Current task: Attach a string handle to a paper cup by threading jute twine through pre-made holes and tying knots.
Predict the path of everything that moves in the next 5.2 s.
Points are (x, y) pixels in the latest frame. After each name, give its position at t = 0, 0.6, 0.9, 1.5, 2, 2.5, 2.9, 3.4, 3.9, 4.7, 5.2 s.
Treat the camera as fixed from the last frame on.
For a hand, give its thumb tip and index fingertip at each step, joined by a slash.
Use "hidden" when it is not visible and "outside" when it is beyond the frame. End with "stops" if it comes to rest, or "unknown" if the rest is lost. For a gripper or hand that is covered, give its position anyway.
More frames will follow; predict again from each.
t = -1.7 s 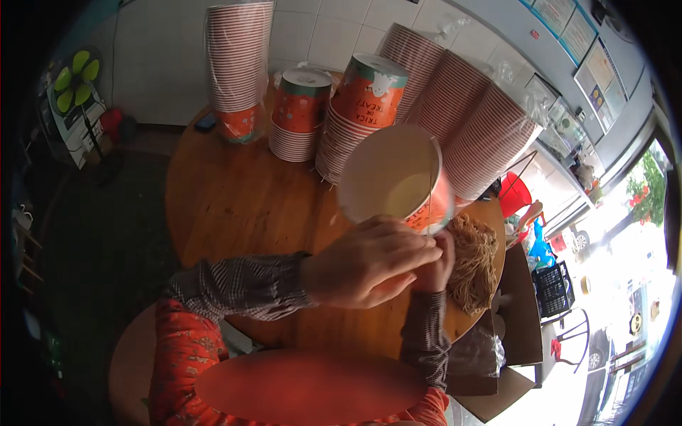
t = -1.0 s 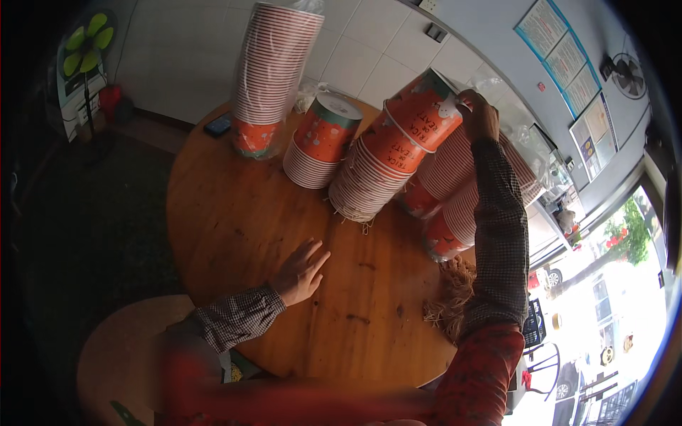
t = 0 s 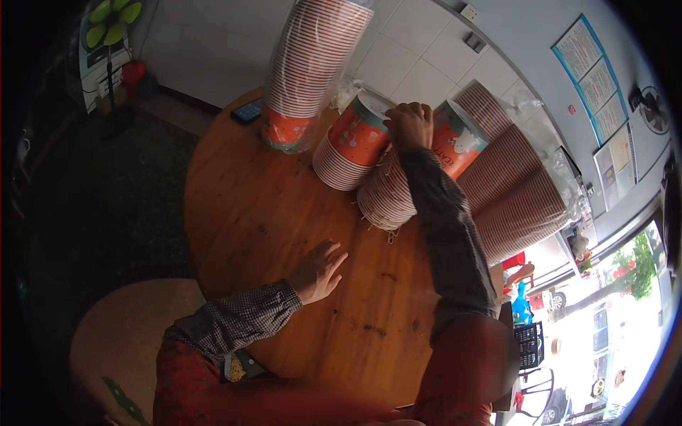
orange Halloween paper cup: (361, 128) (366, 121) (408, 75) (357, 292) (372, 312) (372, 275) (375, 271) (396, 290) (389, 277) (379, 267) (380, 267)
strand of jute twine: hidden hidden hidden hidden hidden hidden (463, 291) (435, 298) (413, 311) (411, 309) (408, 308)
left hand: (338, 276)/(345, 252) (340, 272)/(342, 249) (338, 270)/(339, 249) (319, 258)/(337, 250) (305, 289)/(327, 269) (376, 312)/(385, 309) (384, 269)/(383, 263) (393, 292)/(399, 277) (392, 305)/(396, 296) (388, 308)/(398, 304) (389, 310)/(401, 306)
right hand: (387, 120)/(388, 115) (391, 101)/(390, 103) (451, 76)/(446, 71) (388, 319)/(383, 314) (449, 337)/(449, 332) (559, 307)/(558, 300) (461, 299)/(464, 293) (433, 302)/(437, 298) (412, 315)/(418, 313) (412, 315)/(413, 314) (408, 313)/(411, 312)

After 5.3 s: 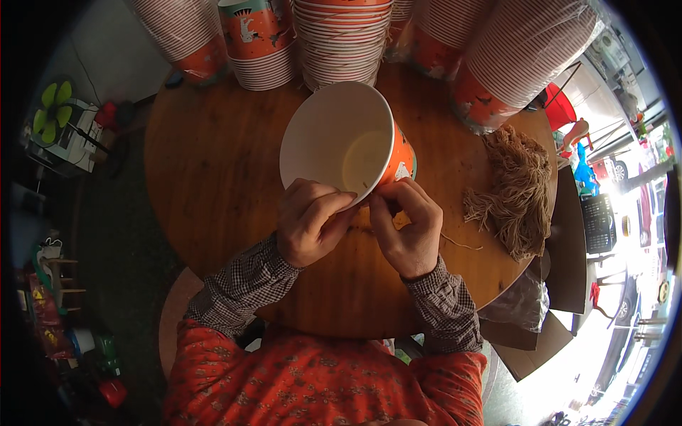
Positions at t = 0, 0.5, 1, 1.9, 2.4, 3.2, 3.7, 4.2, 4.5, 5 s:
orange Halloween paper cup: (347, 147) (333, 149) (334, 146) (361, 145) (371, 148) (370, 149) (388, 160) (368, 149) (369, 149) (379, 155)
strand of jute twine: (371, 194) (381, 191) (389, 184) (417, 202) (423, 203) (428, 198) (431, 223) (423, 207) (423, 208) (419, 224)
left hand: (349, 204)/(350, 195) (362, 216)/(371, 198) (373, 187)/(384, 174) (412, 188)/(421, 161) (424, 181)/(425, 177) (414, 170)/(418, 170) (431, 220)/(437, 213) (419, 175)/(429, 181) (422, 180)/(427, 181) (429, 189)/(435, 187)
right hand: (375, 201)/(378, 198) (380, 196)/(387, 195) (389, 189)/(396, 191) (419, 179)/(418, 167) (434, 175)/(431, 168) (433, 205)/(445, 187) (442, 199)/(460, 187) (428, 196)/(440, 182) (425, 195)/(433, 180) (438, 193)/(443, 185)

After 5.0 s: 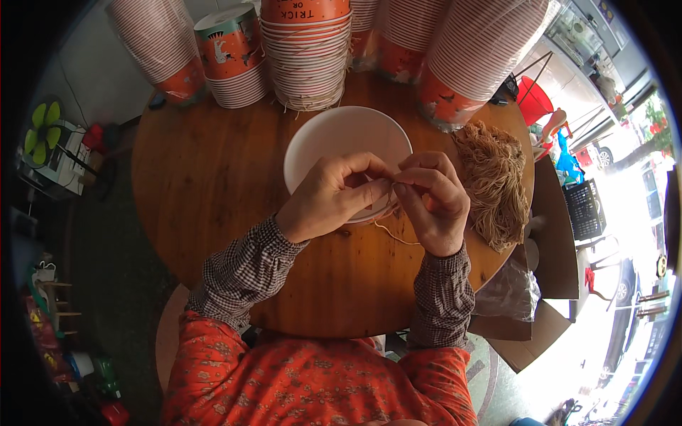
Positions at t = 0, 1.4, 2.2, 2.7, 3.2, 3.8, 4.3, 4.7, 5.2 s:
orange Halloween paper cup: (347, 160) (384, 186) stops
strand of jute twine: (382, 217) (395, 236) (393, 253) (392, 251) (400, 256) (381, 232) (380, 230) (386, 239) (388, 240)
left hand: (388, 183)/(394, 181) (383, 220)/(383, 217) (377, 228)/(378, 222) (380, 237)/(377, 228) (377, 232)/(376, 223) (364, 217)/(366, 205) (357, 210)/(367, 206) stops
right hand: (398, 186)/(401, 177) (412, 224)/(410, 219) (395, 219)/(392, 216) (388, 214)/(386, 210) (397, 214)/(396, 207) (386, 216)/(383, 212) (374, 200)/(374, 197) (372, 199)/(373, 195) (374, 186)/(373, 187)

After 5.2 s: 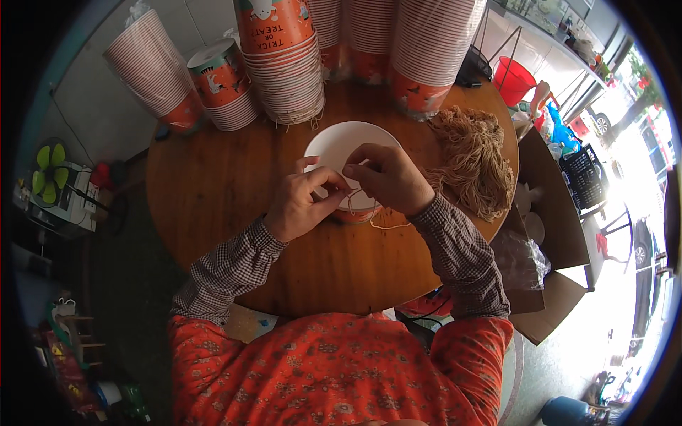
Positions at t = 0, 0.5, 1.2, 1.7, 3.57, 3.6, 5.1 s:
strand of jute twine: (369, 215) (372, 214) (358, 207) (353, 213) stops
right hand: (348, 171)/(349, 173) (346, 166)/(351, 162) (365, 206)/(371, 195) (366, 201)/(367, 195) (366, 201)/(370, 191) (368, 200)/(372, 189) (361, 202)/(362, 195)

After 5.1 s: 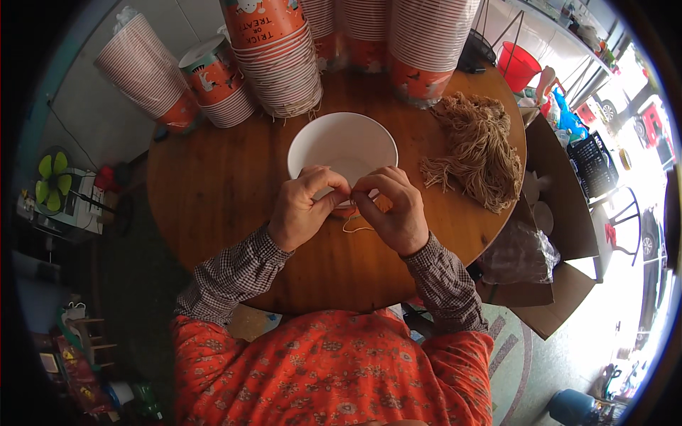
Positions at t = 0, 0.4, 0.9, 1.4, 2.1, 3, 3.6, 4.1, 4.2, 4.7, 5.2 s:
strand of jute twine: (352, 211) (350, 210) (354, 200) (357, 200) (362, 205) (363, 208) (363, 199) (372, 199) (374, 197) (364, 202) (397, 206)
left hand: (344, 191)/(341, 189) (345, 193)/(342, 189) (351, 203)/(344, 191) (357, 200)/(351, 191) (356, 198)/(353, 190) (355, 197)/(354, 188) (349, 201)/(346, 197) (322, 175)/(317, 148) (323, 191)/(319, 158) (354, 212)/(351, 206) (348, 193)/(342, 196)
right hand: (361, 197)/(361, 190) (361, 197)/(362, 191) (366, 188)/(365, 183) (368, 184)/(367, 179) (366, 187)/(367, 179) (368, 187)/(365, 180) (371, 183)/(372, 178) (377, 179)/(376, 161) (389, 181)/(384, 157) (384, 163)/(378, 150) (415, 227)/(412, 218)

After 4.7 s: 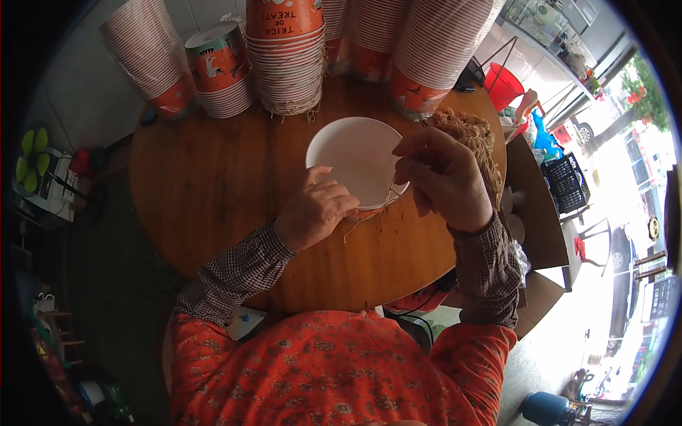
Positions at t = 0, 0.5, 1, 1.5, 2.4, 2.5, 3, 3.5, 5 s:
orange Halloween paper cup: (358, 166) (342, 156) (339, 156) (339, 156) (340, 154) (340, 153) (345, 159) (343, 157) (355, 159)
strand of jute twine: (382, 202) (404, 208) (381, 221) (385, 215) (417, 203) (419, 200) (404, 188) (404, 175) (419, 173)
left hand: (356, 213)/(354, 207) (351, 194)/(346, 197) (356, 195)/(349, 198) (354, 198)/(354, 198) (389, 197)/(392, 181) (396, 195)/(402, 181) (386, 178)/(387, 173) (385, 188)/(387, 183) (398, 184)/(395, 178)
right hand: (403, 168)/(398, 156) (419, 228)/(416, 220) (392, 239)/(384, 229) (394, 196)/(373, 165) (427, 207)/(416, 206) (429, 199)/(418, 200) (422, 167)/(412, 173) (438, 157)/(421, 157) (442, 167)/(428, 170)

